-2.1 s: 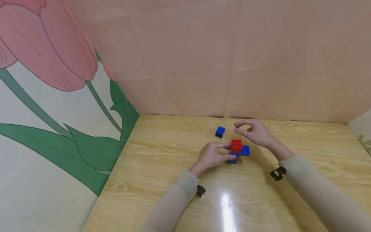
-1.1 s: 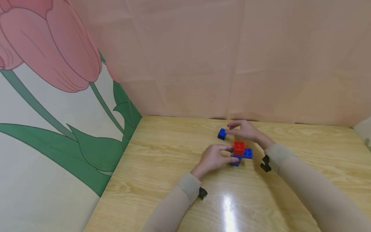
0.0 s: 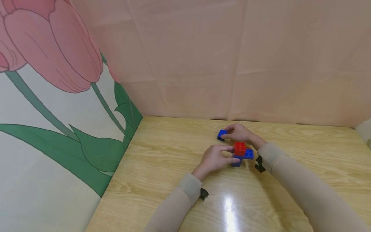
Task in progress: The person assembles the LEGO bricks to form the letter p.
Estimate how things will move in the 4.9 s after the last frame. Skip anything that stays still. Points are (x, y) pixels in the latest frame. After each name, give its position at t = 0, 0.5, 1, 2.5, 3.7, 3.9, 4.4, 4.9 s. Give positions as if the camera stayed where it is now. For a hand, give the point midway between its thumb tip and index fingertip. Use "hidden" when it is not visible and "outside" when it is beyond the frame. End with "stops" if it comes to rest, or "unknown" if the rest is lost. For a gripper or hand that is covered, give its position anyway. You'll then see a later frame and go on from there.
small blue square LEGO brick: (223, 135) (222, 136) (224, 133) (249, 133) (256, 147) stops
right hand: (229, 134) (229, 134) (232, 131) (258, 132) (265, 146) stops

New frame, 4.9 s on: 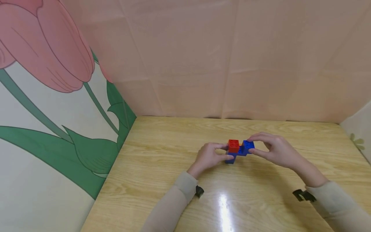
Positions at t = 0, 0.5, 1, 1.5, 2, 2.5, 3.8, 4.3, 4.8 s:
long orange LEGO brick: hidden hidden (241, 144) (241, 144) (241, 144) (242, 143) (259, 153) (257, 154) (257, 156)
right hand: (256, 147) (260, 135) (252, 141) (247, 148) (247, 148) (254, 148) (267, 156) (269, 154) (269, 157)

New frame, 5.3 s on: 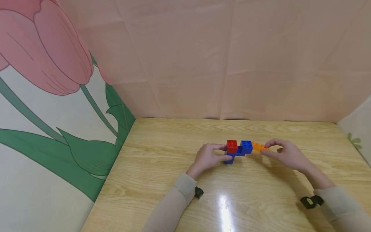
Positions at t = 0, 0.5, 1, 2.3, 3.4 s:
long orange LEGO brick: (259, 147) (257, 136) (245, 139) (238, 142) (238, 143)
right hand: (271, 150) (268, 141) (257, 143) (245, 141) (245, 143)

